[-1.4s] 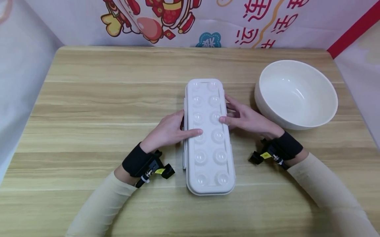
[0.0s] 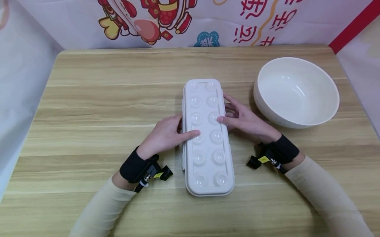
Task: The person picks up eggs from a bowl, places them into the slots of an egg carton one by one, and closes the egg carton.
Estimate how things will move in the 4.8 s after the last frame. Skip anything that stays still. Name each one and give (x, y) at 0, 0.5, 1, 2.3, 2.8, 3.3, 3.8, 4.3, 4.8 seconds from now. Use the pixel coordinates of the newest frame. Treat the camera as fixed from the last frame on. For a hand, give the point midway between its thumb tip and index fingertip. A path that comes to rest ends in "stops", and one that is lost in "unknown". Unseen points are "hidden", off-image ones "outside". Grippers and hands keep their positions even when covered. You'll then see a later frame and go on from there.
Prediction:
left hand: (194, 124) (193, 127) (193, 130) (189, 145) (184, 152) stops

